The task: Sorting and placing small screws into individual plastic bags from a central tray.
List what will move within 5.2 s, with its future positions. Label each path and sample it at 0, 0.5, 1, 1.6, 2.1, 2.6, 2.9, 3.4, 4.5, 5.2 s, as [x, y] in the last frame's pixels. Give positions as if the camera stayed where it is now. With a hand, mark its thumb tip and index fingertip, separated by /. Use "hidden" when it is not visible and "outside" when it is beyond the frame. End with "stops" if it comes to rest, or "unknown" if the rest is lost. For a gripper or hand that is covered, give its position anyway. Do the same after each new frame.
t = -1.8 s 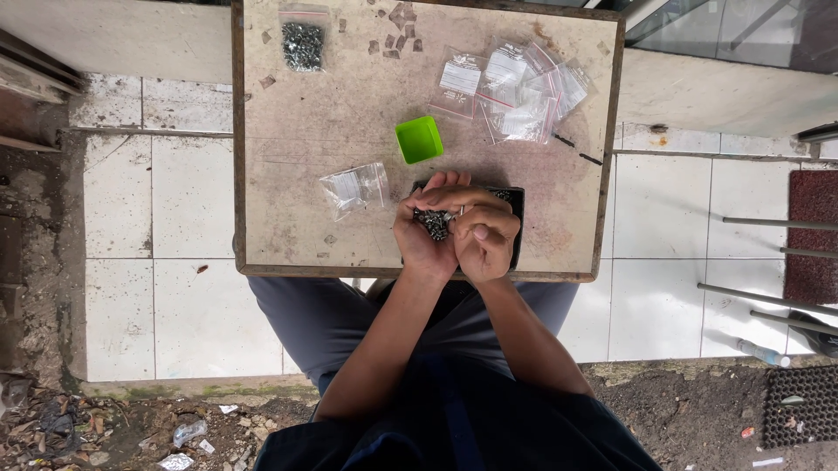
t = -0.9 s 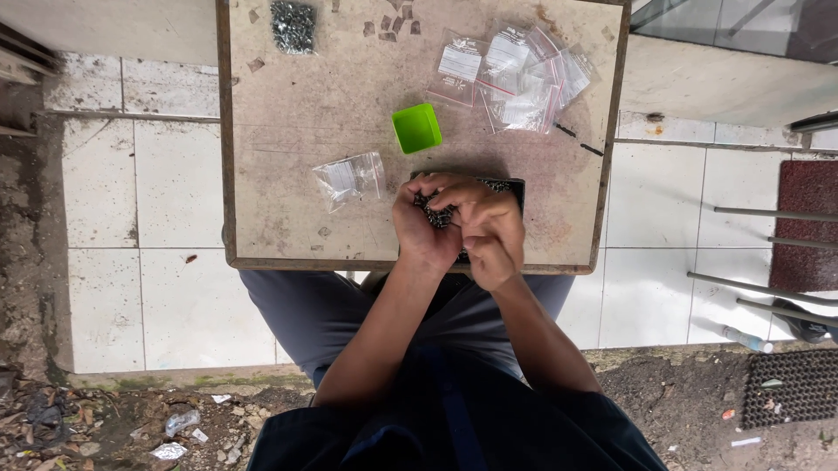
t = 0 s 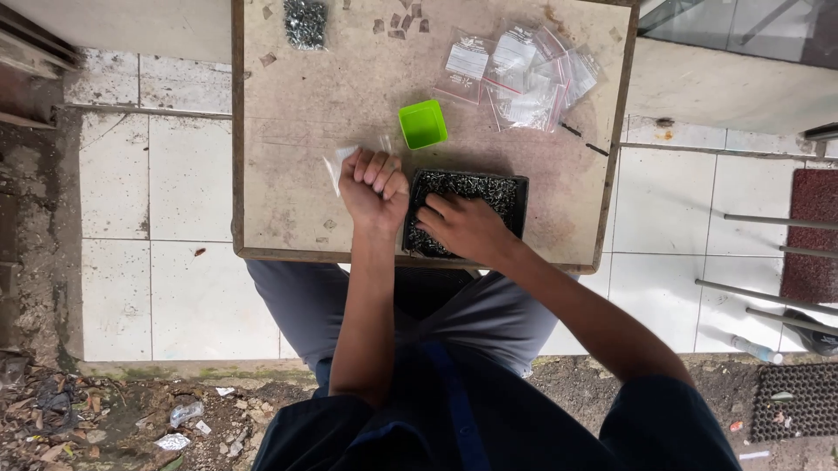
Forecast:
handful of small screws: hidden hidden [427, 195] [411, 205] [414, 207] [413, 205] [419, 199] [400, 187] [402, 193] [359, 186]
left hand: [360, 151]/[357, 179] [356, 156]/[358, 183] [404, 166]/[416, 176] [390, 180]/[402, 186] [402, 182]/[411, 191] [409, 167]/[415, 181] [419, 164]/[422, 179] [386, 158]/[395, 167] [398, 169]/[408, 173] [363, 164]/[355, 189]
right hand: [423, 221]/[418, 210] [468, 155]/[461, 197] [458, 148]/[441, 193] [452, 177]/[440, 217] [438, 195]/[443, 230] [434, 209]/[438, 243] [452, 198]/[449, 237] [451, 228]/[456, 250] [411, 197]/[399, 190] [441, 120]/[429, 129]

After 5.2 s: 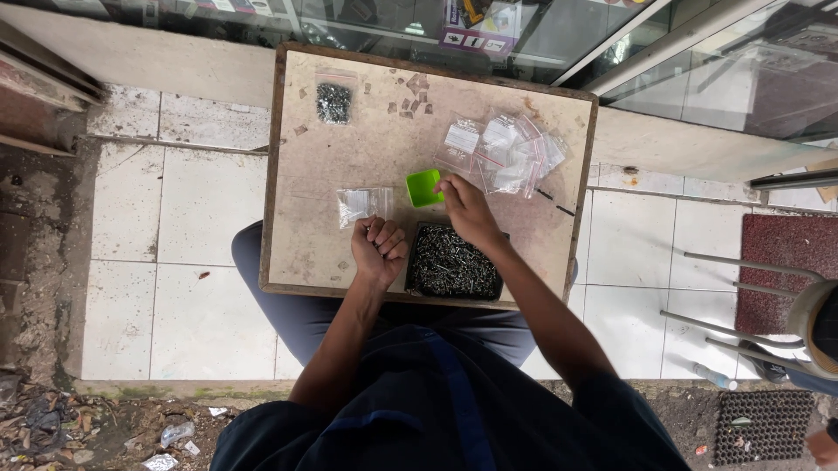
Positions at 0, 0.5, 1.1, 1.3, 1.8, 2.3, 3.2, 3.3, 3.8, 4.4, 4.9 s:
left hand: [376, 217]/[369, 238] [385, 224]/[368, 245] [389, 225]/[372, 244] [390, 225]/[372, 245] [390, 226]/[373, 245] [393, 227]/[374, 246] [393, 227]/[376, 246] [393, 227]/[376, 245] [392, 227]/[377, 246] [392, 227]/[378, 246] [381, 220]/[372, 239]
right hand: [443, 186]/[433, 192] [429, 179]/[427, 174] [441, 180]/[432, 170] [437, 177]/[431, 170] [437, 184]/[425, 171] [429, 177]/[425, 168] [443, 175]/[437, 157] [446, 177]/[437, 157] [442, 171]/[433, 152] [375, 141]/[369, 123] [433, 189]/[425, 168]

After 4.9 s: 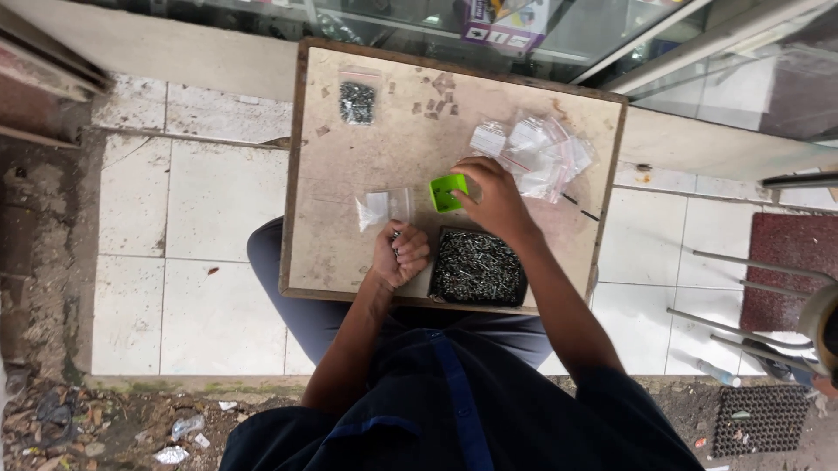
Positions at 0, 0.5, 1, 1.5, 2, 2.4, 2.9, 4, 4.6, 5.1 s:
handful of small screws: [395, 238] [389, 231] [381, 222] [380, 228] [348, 227] [363, 231] [380, 231] hidden [426, 229] [381, 231]
left hand: [403, 224]/[393, 244] [428, 195]/[428, 230] [384, 198]/[383, 229] [384, 211]/[384, 236] [348, 208]/[351, 232] [363, 214]/[365, 237] [367, 208]/[371, 218] [478, 217]/[470, 247] [399, 200]/[406, 233] [373, 210]/[390, 241]
right hand: [457, 194]/[450, 172] [467, 225]/[461, 223] [467, 205]/[448, 205] [453, 178]/[447, 168] [425, 222]/[424, 213] [434, 220]/[433, 217] [431, 220]/[434, 217] [454, 201]/[443, 214] [451, 205]/[447, 220] [442, 162]/[443, 165]

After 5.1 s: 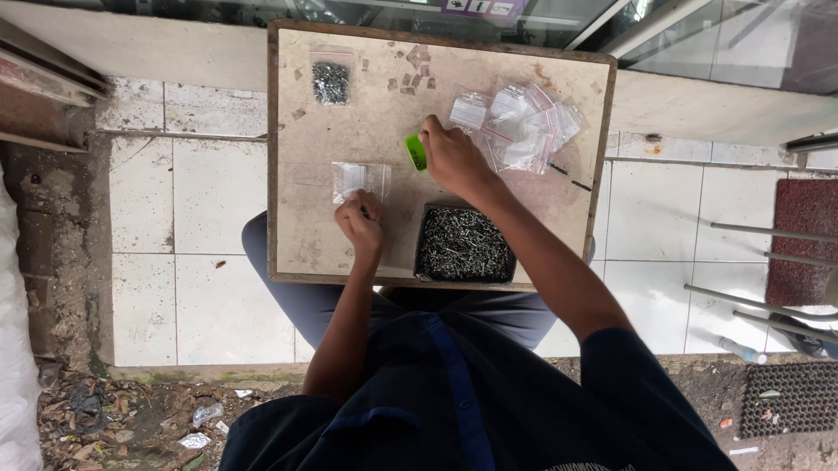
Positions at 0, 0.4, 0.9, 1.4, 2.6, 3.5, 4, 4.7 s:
right hand: [422, 137]/[423, 140] [424, 127]/[424, 133] [425, 138]/[426, 138] [419, 131]/[424, 128] [428, 139]/[427, 129] [428, 139]/[417, 124] [425, 141]/[419, 127] [441, 139]/[436, 125]

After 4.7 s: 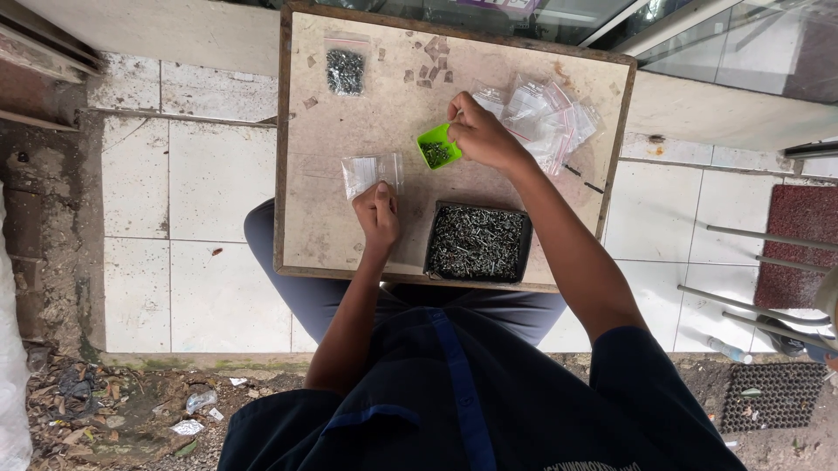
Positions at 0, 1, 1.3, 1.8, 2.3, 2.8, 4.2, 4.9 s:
left hand: [380, 181]/[396, 215] [381, 181]/[394, 215] [381, 181]/[395, 215] [381, 180]/[395, 215] [381, 181]/[396, 214] [374, 170]/[387, 202] [436, 170]/[451, 214] [383, 164]/[373, 190]
right hand: [455, 133]/[450, 119] [436, 150]/[430, 147] [434, 146]/[438, 151] [454, 157]/[451, 158] [439, 151]/[445, 158] [454, 131]/[446, 123] [455, 174]/[444, 190] [449, 142]/[453, 149]

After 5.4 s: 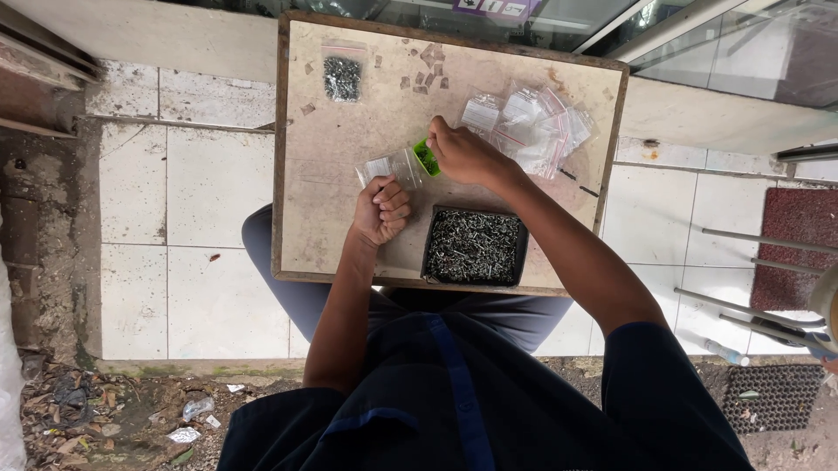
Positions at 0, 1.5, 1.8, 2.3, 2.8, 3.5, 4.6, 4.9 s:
right hand: [433, 143]/[434, 144] [444, 144]/[435, 144] [430, 151]/[435, 141] [452, 148]/[436, 130] [444, 135]/[425, 114] [446, 141]/[428, 92] [449, 153]/[422, 127] [448, 140]/[432, 109]

